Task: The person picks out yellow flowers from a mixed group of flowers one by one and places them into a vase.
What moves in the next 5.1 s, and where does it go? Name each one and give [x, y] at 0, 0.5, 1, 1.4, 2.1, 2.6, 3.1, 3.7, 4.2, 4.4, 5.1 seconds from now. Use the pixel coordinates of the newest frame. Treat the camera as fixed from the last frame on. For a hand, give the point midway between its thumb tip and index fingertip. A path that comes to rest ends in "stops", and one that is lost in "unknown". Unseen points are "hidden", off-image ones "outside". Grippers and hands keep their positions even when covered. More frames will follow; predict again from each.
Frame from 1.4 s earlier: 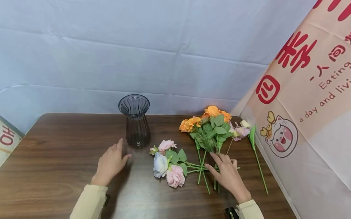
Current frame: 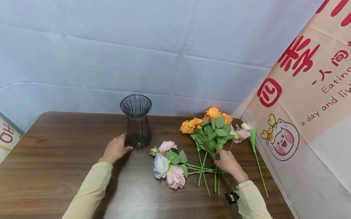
yellow-orange carnation: [203, 135] [203, 135] [203, 135] [205, 134] [219, 123] [227, 121] [231, 124] [232, 126] [232, 125] [233, 125] [233, 116]
right hand: [218, 158] [218, 159] [219, 159] [222, 158] [227, 150] [224, 147] [223, 148] [221, 147] [217, 143] [215, 140] [211, 130]

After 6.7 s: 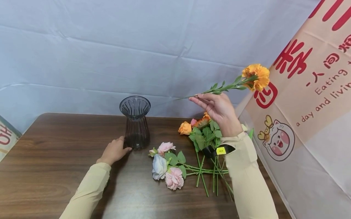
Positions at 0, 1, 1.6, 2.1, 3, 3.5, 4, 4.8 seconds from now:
yellow-orange carnation: [234, 86] [213, 79] [195, 83] [180, 90] [158, 100] stops
right hand: [203, 94] [182, 95] [169, 101] [162, 108] [170, 115] [182, 117] [196, 122] [211, 136]

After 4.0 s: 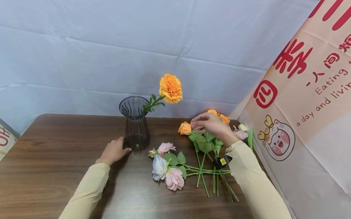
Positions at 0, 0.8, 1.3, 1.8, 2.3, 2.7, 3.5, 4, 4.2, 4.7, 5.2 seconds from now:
large yellow-orange rose: [209, 133] [209, 133] [209, 133] [209, 132] [209, 132] [210, 132] [212, 131] [217, 130] [218, 129] [219, 126] [219, 125]
right hand: [196, 122] [211, 136] [212, 146] [210, 147] [210, 147] [211, 147] [212, 146] [214, 144] [216, 144] [217, 141] [216, 139]

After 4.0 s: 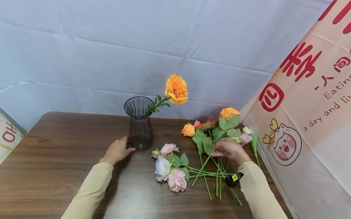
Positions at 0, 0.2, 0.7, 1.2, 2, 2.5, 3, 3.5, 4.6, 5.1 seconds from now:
large yellow-orange rose: [222, 132] [223, 131] [224, 129] [224, 127] [223, 127] [219, 128] [218, 128] [215, 124] [220, 105] [220, 101]
right hand: [218, 147] [220, 146] [221, 143] [220, 141] [215, 142] [210, 143] [207, 140] [205, 135] [203, 114] [200, 110]

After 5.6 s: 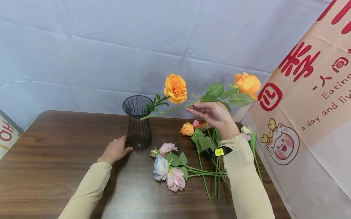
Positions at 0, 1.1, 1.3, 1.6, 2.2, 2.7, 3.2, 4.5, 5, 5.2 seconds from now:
large yellow-orange rose: [219, 97] [218, 92] [216, 91] [211, 90] [204, 90] [202, 90] [198, 88] [181, 86] [177, 88] [177, 88]
right hand: [200, 104] [192, 100] [189, 100] [185, 100] [178, 100] [176, 100] [172, 98] [161, 103] [160, 107] [162, 108]

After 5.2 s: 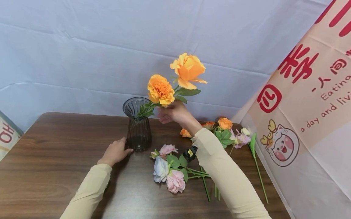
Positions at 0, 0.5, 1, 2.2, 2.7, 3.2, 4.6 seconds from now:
right hand: [162, 110] [170, 115] [181, 122] [209, 134] [219, 144] [221, 151] [222, 157]

